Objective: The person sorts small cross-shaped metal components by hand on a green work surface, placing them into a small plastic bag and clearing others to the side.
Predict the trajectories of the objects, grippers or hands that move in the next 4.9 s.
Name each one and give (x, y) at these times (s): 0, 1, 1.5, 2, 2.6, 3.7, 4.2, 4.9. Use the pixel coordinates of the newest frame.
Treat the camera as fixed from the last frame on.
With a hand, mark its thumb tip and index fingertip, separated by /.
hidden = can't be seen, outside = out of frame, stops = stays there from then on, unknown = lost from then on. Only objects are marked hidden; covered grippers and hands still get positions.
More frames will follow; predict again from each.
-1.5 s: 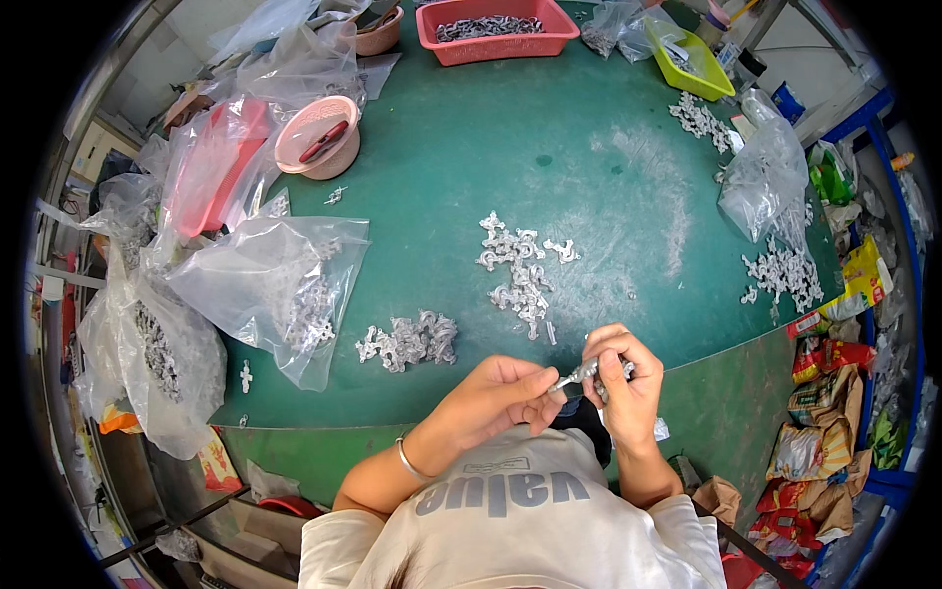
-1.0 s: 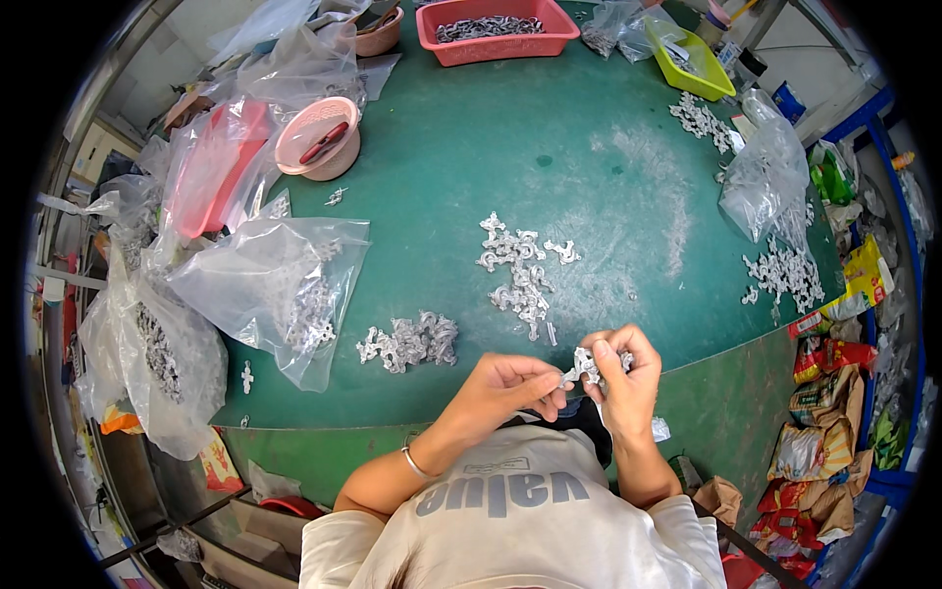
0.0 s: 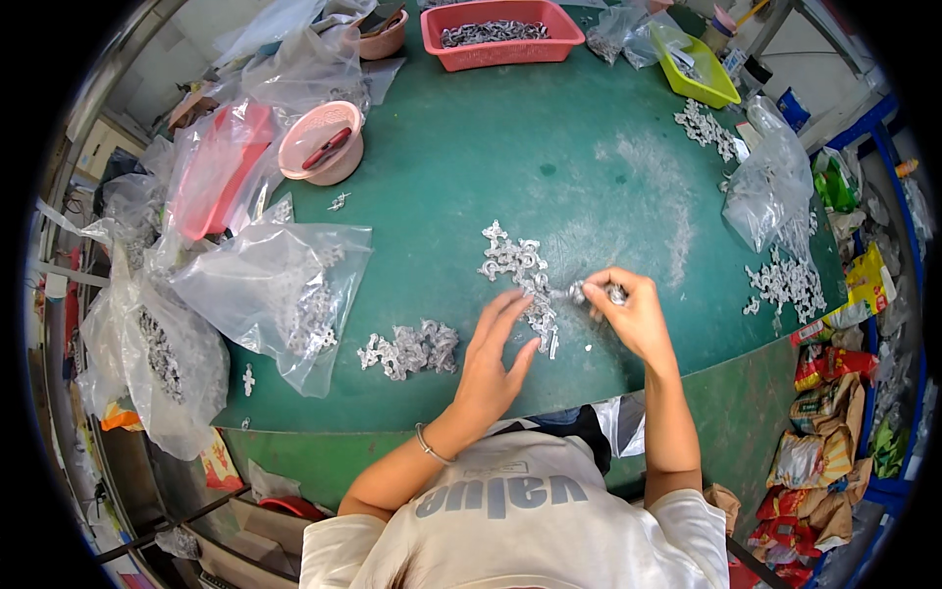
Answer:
bunch of small metal components: (612, 296) (636, 380) (640, 385) (639, 388) (630, 396) (641, 258) (592, 299) (629, 354)
cross-shaped metal component: (574, 293) (590, 372) (593, 381) (597, 382) (597, 376) (676, 136) stops
cross-shaped metal component: hidden hidden hidden hidden hidden hidden (547, 280) (571, 342)
left hand: (536, 342)/(532, 299) (549, 390)/(559, 363) (552, 404)/(562, 377) (558, 413)/(568, 383) (557, 389)/(566, 388) (497, 287)/(492, 255) (515, 310)/(515, 275) (546, 355)/(554, 330)
right hand: (592, 290)/(593, 283) (604, 378)/(602, 361) (612, 383)/(606, 366) (622, 378)/(610, 368) (624, 367)/(614, 372) (616, 264)/(614, 257) (579, 292)/(579, 286) (604, 346)/(594, 339)

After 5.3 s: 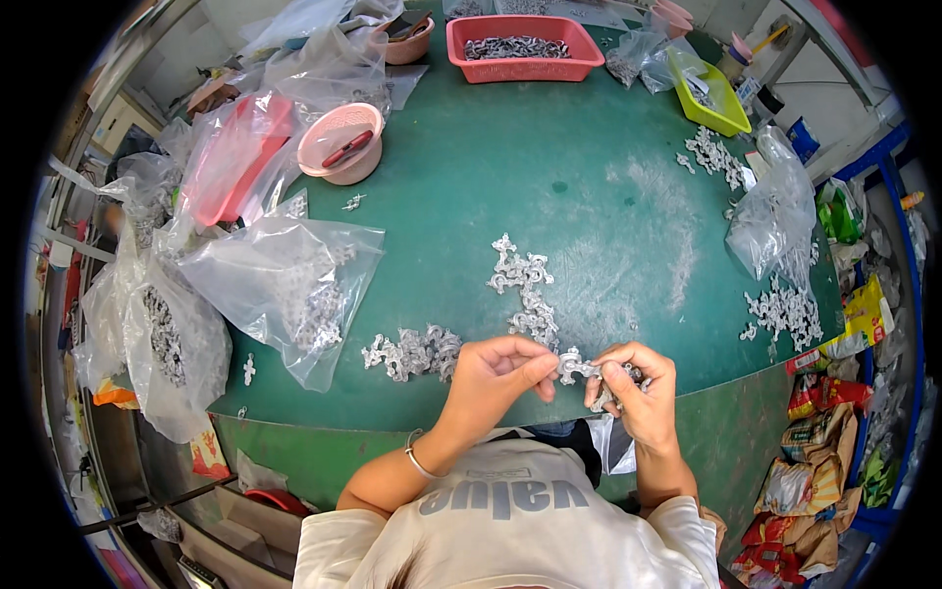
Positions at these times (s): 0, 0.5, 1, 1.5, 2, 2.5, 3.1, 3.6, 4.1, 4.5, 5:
bunch of small metal components: (626, 380) (626, 388) (561, 358) (606, 348) (621, 382) (589, 350) (563, 333) (601, 324) (610, 364) (596, 375) (598, 382)
cross-shaped metal component: (574, 365) (576, 369) (440, 340) hidden hidden hidden hidden hidden hidden hidden hidden
cross-shaped metal component: hidden hidden (548, 342) (567, 338) (564, 370) (478, 365) hidden hidden hidden hidden hidden
cross-shaped metal component: hidden hidden hidden (541, 312) (541, 312) (541, 312) (541, 312) (553, 314) (556, 348) (553, 357) (556, 362)
left hand: (548, 361)/(552, 361) (549, 359)/(556, 366) (443, 346)/(433, 329) (496, 365)/(496, 341) (539, 378)/(549, 361) (477, 368)/(488, 356) (470, 357)/(477, 343) (494, 360)/(495, 339) (540, 362)/(546, 337) (534, 357)/(537, 363) (536, 358)/(540, 369)
right hand: (604, 366)/(593, 368) (611, 367)/(599, 375) (549, 363)/(567, 339) (588, 339)/(589, 336) (592, 375)/(585, 366) (570, 347)/(571, 331) (558, 326)/(568, 319) (577, 314)/(578, 313) (589, 344)/(581, 350) (581, 348)/(574, 363) (588, 359)/(576, 376)

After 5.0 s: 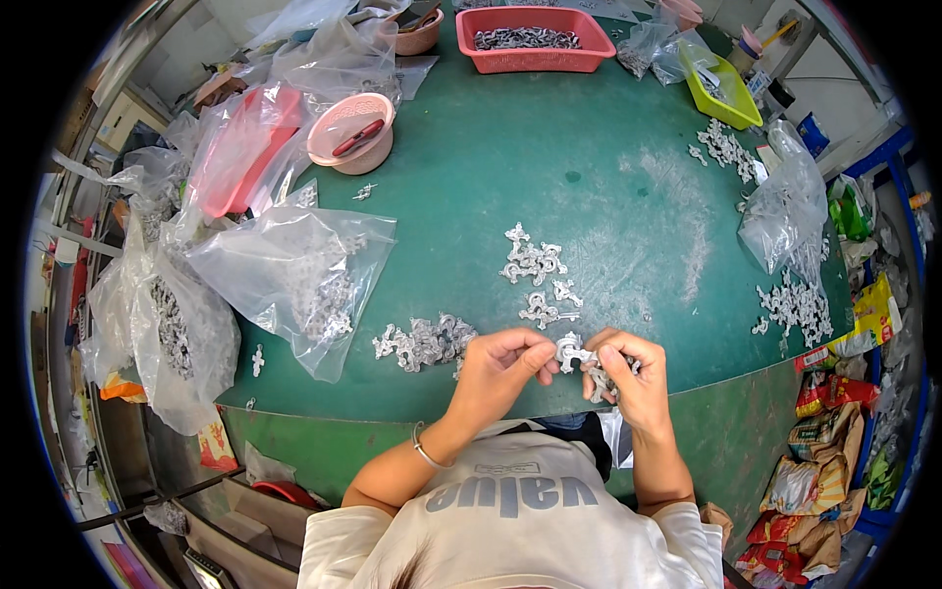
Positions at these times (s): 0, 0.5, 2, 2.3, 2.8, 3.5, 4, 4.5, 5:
cross-shaped metal component: (571, 352) (585, 365) hidden hidden hidden hidden hidden hidden hidden
cross-shaped metal component: (565, 293) (565, 293) (565, 293) (565, 293) (566, 291) (602, 357) (597, 369) (455, 329) hidden
left hand: (550, 347)/(554, 359) (569, 364)/(569, 373) (549, 388)/(559, 364) (540, 373)/(543, 346) (545, 341)/(554, 309) (576, 366)/(582, 353) (570, 363)/(578, 359) (462, 340)/(457, 335) (529, 354)/(533, 321)
right hand: (603, 349)/(590, 366) (603, 340)/(582, 337) (643, 424)/(645, 420) (682, 415)/(688, 411) (577, 303)/(581, 291) (613, 364)/(619, 349) (614, 379)/(612, 364) (590, 336)/(594, 317) (592, 331)/(585, 333)

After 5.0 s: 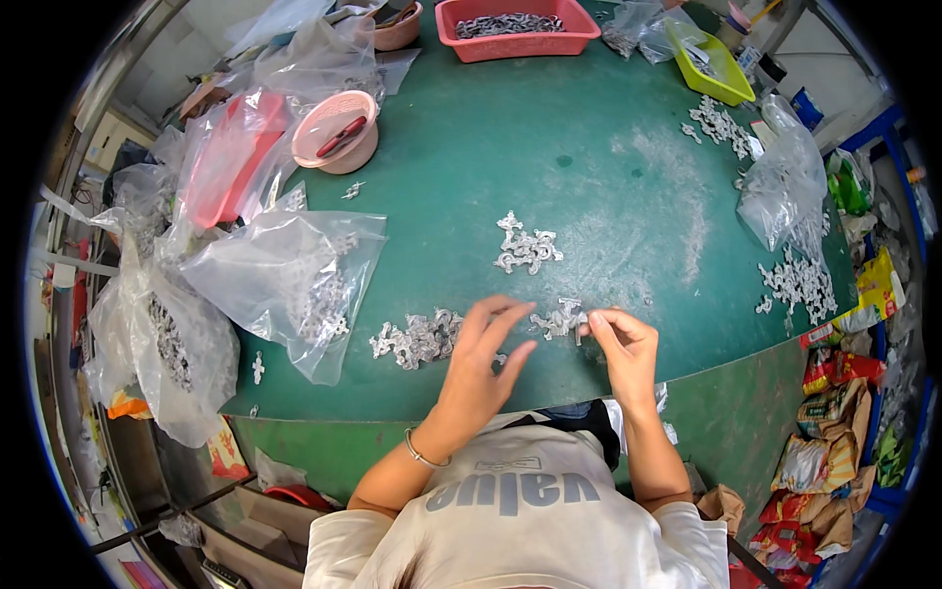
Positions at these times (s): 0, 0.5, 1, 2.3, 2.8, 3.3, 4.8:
cross-shaped metal component: (567, 317) (571, 353) (576, 358) hidden hidden hidden hidden
cross-shaped metal component: hidden (548, 326) (548, 326) (548, 326) (559, 333) (577, 368) (598, 418)
left hand: (527, 346)/(529, 311) (548, 357)/(554, 346) (552, 353)/(556, 362) (483, 325)/(475, 324) (525, 349)/(533, 317) (551, 375)/(557, 356) (584, 456)/(578, 424)
right hand: (592, 318)/(584, 321) (603, 345)/(600, 364) (610, 347)/(603, 383) (582, 339)/(592, 330) (579, 344)/(577, 340) (598, 361)/(593, 361) (612, 373)/(596, 395)

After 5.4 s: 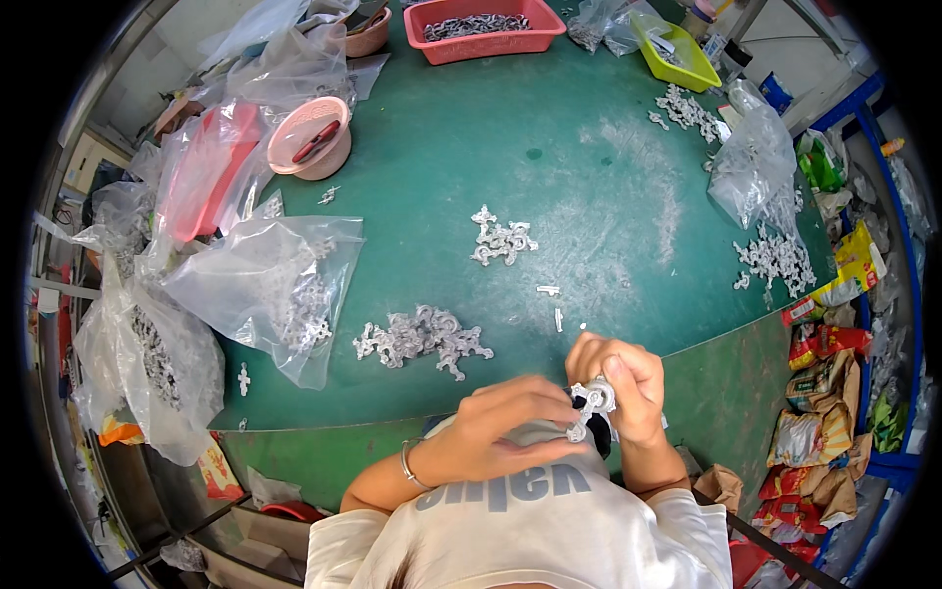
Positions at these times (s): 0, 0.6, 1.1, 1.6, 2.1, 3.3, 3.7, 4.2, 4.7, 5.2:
cross-shaped metal component: (592, 402) (592, 370) (591, 356) (601, 367) (461, 313) (454, 286) stops
left hand: (573, 447)/(570, 414) (568, 386)/(570, 357) (567, 364)/(565, 302) (580, 384)/(595, 325) (459, 326)/(465, 296) (528, 339)/(539, 308) (534, 354)/(540, 320) (529, 338)/(530, 352) (529, 332)/(533, 351) (538, 323)/(545, 344)
right hand: (607, 357)/(593, 389) (635, 365)/(602, 361) (579, 399)/(600, 373) (595, 409)/(618, 383) (575, 289)/(580, 269) (581, 321)/(573, 304) (579, 352)/(580, 327) (582, 342)/(579, 351) (588, 344)/(580, 354) (589, 348)/(584, 347)

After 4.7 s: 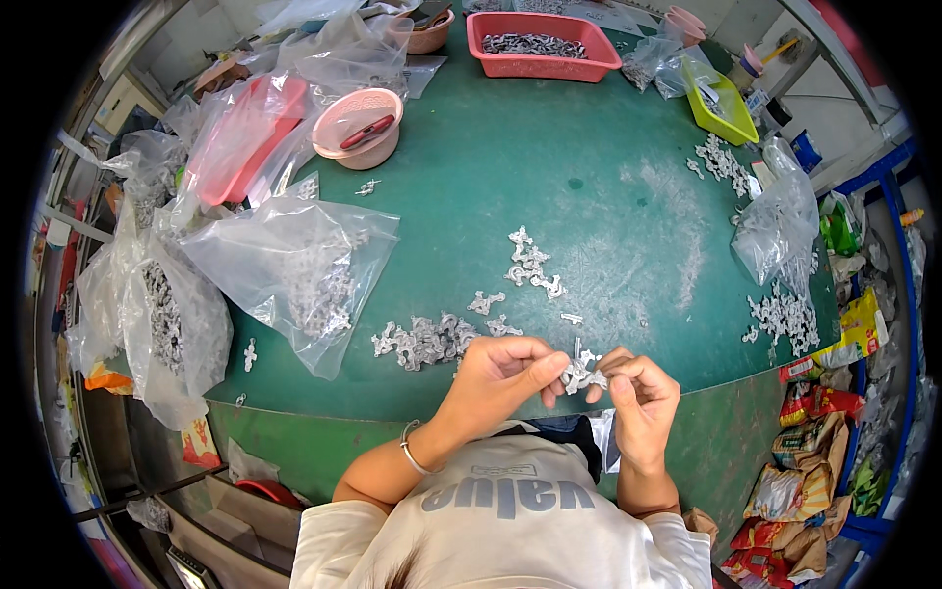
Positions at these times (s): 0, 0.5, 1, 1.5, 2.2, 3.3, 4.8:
cross-shaped metal component: (581, 371) (588, 369) (598, 343) (667, 279) (648, 270) hidden hidden
cross-shaped metal component: hidden hidden hidden hidden hidden (582, 282) (593, 349)
left hand: (561, 359)/(560, 377) (571, 352)/(573, 372) (578, 319)/(584, 347) (510, 329)/(507, 303) (501, 343)/(497, 322) (520, 331)/(522, 300) (557, 355)/(564, 352)
right hand: (612, 377)/(602, 386) (611, 381)/(606, 379) (624, 357)/(616, 354) (689, 288)/(677, 298) (669, 278)/(661, 288) (584, 295)/(588, 270) (616, 340)/(609, 344)

